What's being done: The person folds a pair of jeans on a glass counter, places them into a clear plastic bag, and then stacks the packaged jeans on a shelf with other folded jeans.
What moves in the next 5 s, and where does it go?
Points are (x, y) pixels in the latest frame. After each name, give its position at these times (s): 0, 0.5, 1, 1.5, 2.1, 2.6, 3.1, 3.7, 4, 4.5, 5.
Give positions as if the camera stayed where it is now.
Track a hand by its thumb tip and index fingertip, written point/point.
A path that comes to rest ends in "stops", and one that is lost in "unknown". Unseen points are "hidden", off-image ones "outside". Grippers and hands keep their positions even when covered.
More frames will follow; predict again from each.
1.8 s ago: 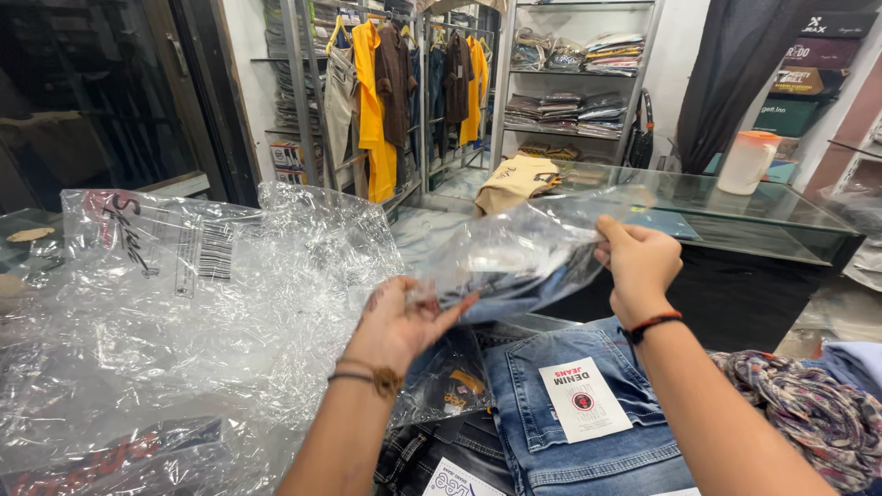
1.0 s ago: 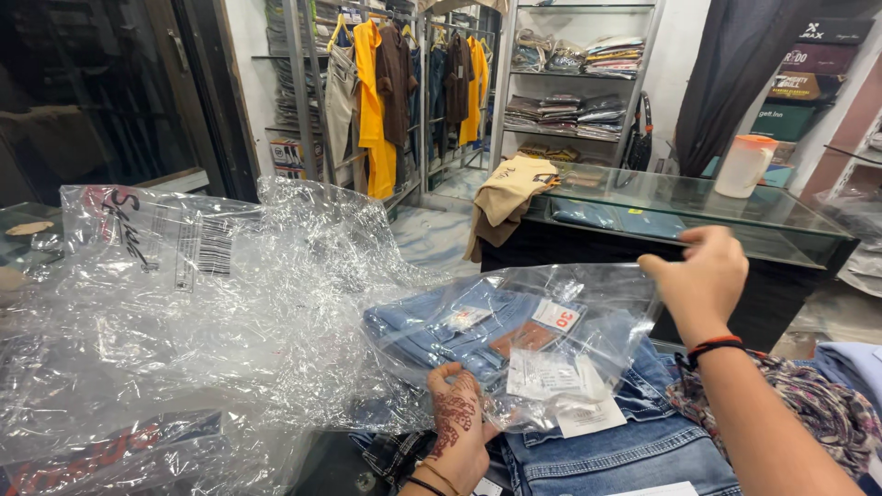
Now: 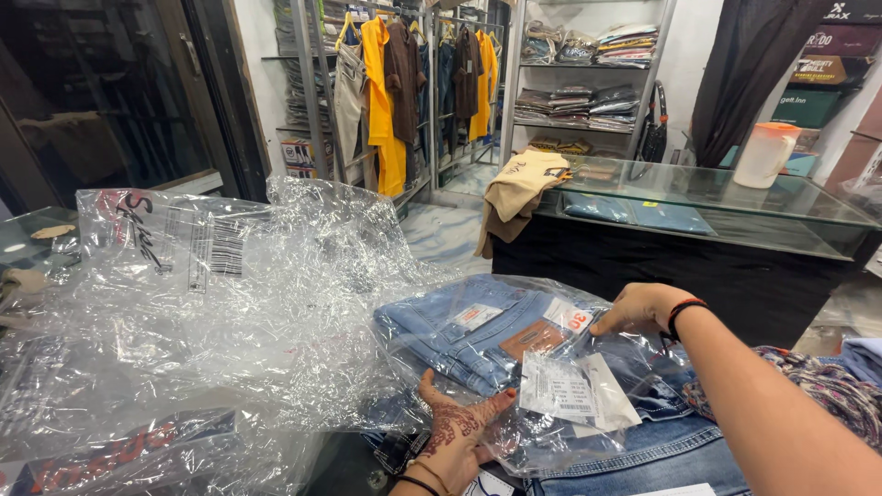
light blue jeans in clear plastic bag: (500, 347) (497, 345) (506, 340) (516, 305) (510, 279) (509, 324) (514, 340) (506, 343) (500, 343) (491, 342) (493, 344)
left hand: (496, 374)/(450, 362) (514, 379)/(459, 364) (509, 387)/(471, 319) (461, 332)/(426, 247) (419, 263)/(414, 226) (448, 353)/(445, 328) (506, 407)/(509, 411) (533, 459)/(551, 433) (544, 463)/(562, 414) (547, 448)/(551, 376) (577, 445)/(567, 341)
right hand: (599, 331)/(608, 328) (609, 347)/(598, 336) (607, 339)/(593, 310) (601, 318)/(599, 246) (598, 273)/(603, 250) (618, 315)/(620, 307) (633, 320)/(640, 309) (577, 333)/(600, 313) (562, 337)/(607, 282) (565, 351)/(599, 294) (574, 345)/(627, 300)

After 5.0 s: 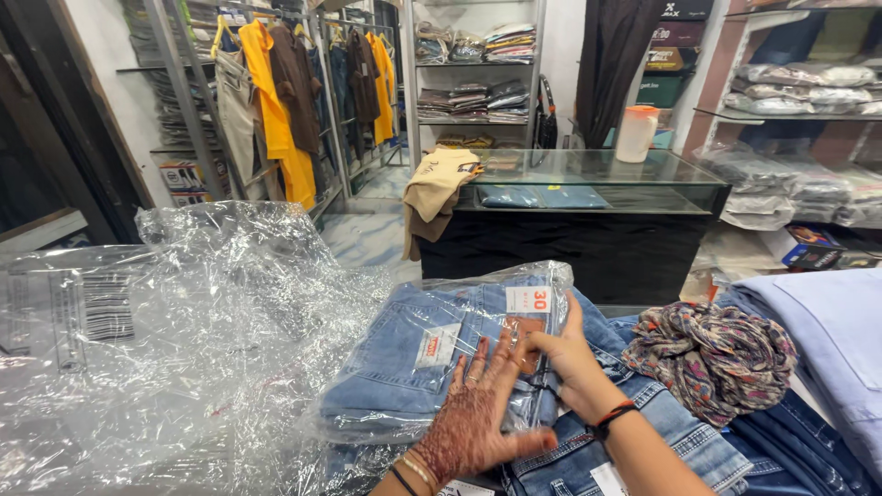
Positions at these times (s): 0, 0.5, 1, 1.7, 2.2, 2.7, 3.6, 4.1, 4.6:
left hand: (552, 441)/(520, 338) (500, 343)/(492, 322) (495, 351)/(482, 318) (475, 339)/(440, 311) (455, 330)/(447, 338) (453, 330)/(444, 322) (435, 327)/(429, 332) (465, 352)/(420, 342) (450, 353)/(415, 327)
right hand: (525, 338)/(563, 285) (505, 336)/(524, 288) (493, 338)/(498, 315) (483, 356)/(496, 316) (473, 361)/(488, 316) (475, 359)/(490, 319) stops

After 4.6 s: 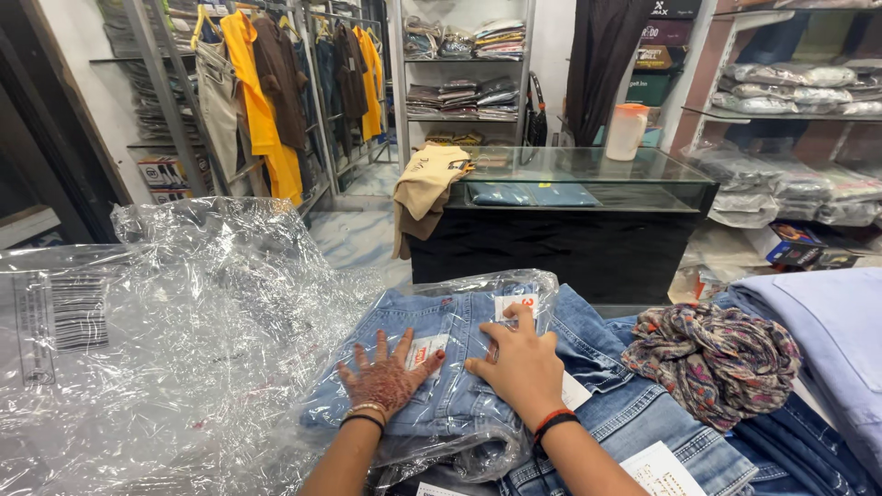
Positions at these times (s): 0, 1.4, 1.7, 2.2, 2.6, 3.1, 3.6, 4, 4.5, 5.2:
light blue jeans in clear plastic bag: (433, 364) (441, 363) (456, 367) (507, 346) (593, 318) (722, 294) (838, 288) outside outside (879, 306)
left hand: (444, 359)/(407, 331) (434, 337)/(372, 301) (440, 346)/(398, 292) (476, 310)/(440, 269) (553, 279)/(514, 231) (691, 246)/(645, 191) (830, 236)/(783, 183) outside/(863, 200) outside/(830, 213) (851, 274)/(795, 237)
right hand: (468, 369)/(484, 330) (488, 364)/(481, 324) (502, 367)/(492, 324) (574, 352)/(568, 307) (682, 324)/(677, 275) (848, 301)/(845, 250) outside outside outside outside

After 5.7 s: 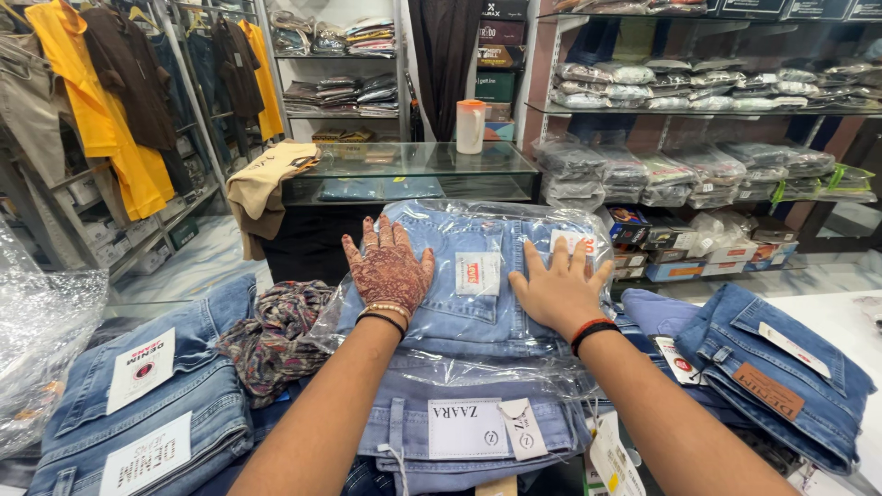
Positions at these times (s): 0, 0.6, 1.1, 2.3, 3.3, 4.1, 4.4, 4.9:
light blue jeans in clear plastic bag: (478, 278) (482, 283) (497, 274) stops
faded blue jeans with white Denim labels: (149, 393) (149, 393) (149, 393) (149, 393) (170, 404) (197, 376) (213, 376) (198, 375)
left hand: (427, 253)/(392, 224) (441, 253)/(430, 222) (408, 253)/(405, 212) (190, 354)/(179, 319) (188, 359)/(108, 357) (179, 337)/(164, 343) (209, 344)/(162, 345) (197, 342)/(136, 336)
right hand: (515, 275)/(530, 244) (457, 260)/(479, 235) (417, 251)/(416, 212) (192, 363)/(194, 320) (185, 371)/(254, 304) (232, 321)/(253, 285) (238, 323)/(250, 293) (237, 325)/(234, 308)

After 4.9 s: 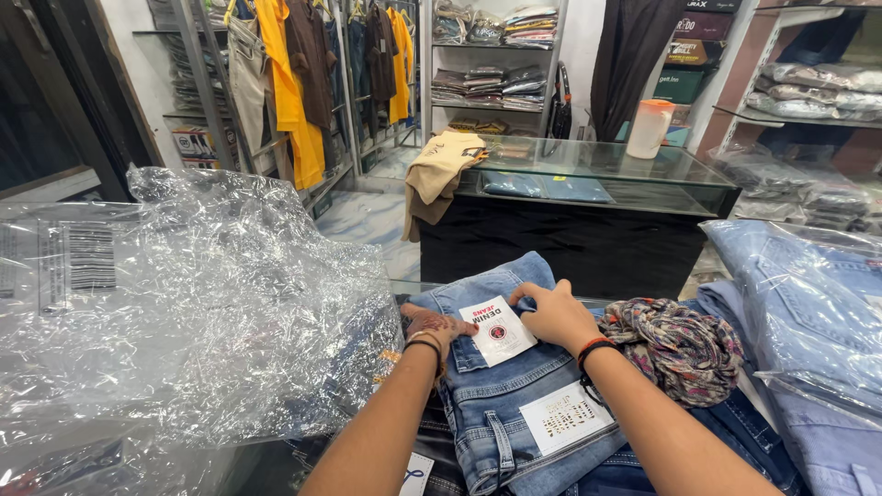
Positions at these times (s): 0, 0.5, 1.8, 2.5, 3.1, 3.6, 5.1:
empty clear plastic bag: (328, 344) (328, 344) (328, 351) (352, 336) (342, 341) (347, 341) (337, 344)
left hand: (475, 329)/(407, 312) (489, 276)/(447, 297) (434, 320)/(412, 341) (452, 317)/(444, 337) (436, 320)/(423, 339) (432, 299)/(410, 308) (425, 304)/(430, 299)
right hand: (527, 320)/(516, 301) (476, 346)/(498, 311) (480, 339)/(493, 322) (473, 343)/(485, 310) (470, 346)/(457, 299) (466, 351)/(451, 304) (465, 370)/(412, 291)

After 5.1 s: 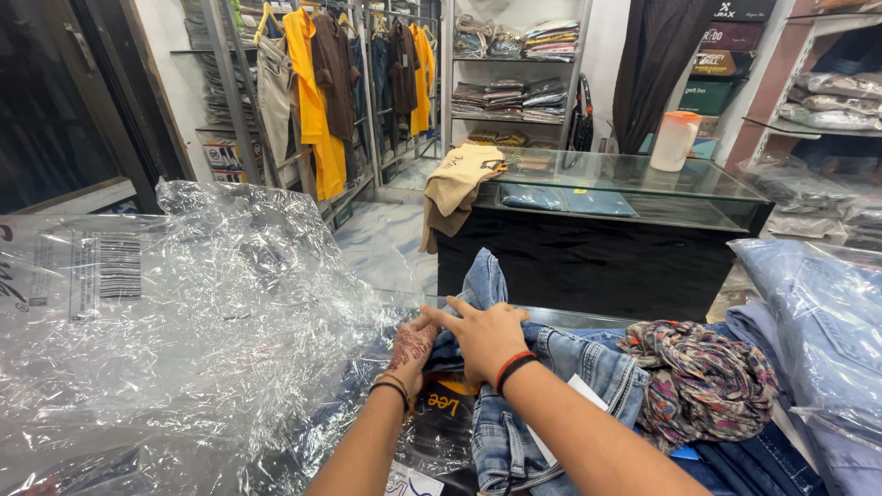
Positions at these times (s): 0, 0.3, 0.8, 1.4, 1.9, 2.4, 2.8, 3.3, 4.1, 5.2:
empty clear plastic bag: (351, 358) (356, 345) (352, 348) (385, 267) (418, 248) (414, 256) (420, 256) (417, 262) (439, 235) (392, 278)
left hand: (440, 320)/(445, 314) (441, 328)/(441, 325) (444, 323)/(436, 322) (456, 338)/(454, 316) (456, 332)/(437, 312) (454, 332)/(453, 320) (445, 325)/(417, 286) (449, 329)/(446, 320) (436, 325)/(402, 289) (413, 330)/(397, 311)
right hand: (479, 389)/(426, 307) (481, 394)/(432, 312) (480, 388)/(446, 320) (488, 381)/(448, 297) (482, 377)/(472, 329) (481, 379)/(471, 290) (477, 372)/(483, 327) (483, 373)/(480, 282) (479, 376)/(468, 328) (483, 388)/(465, 336)

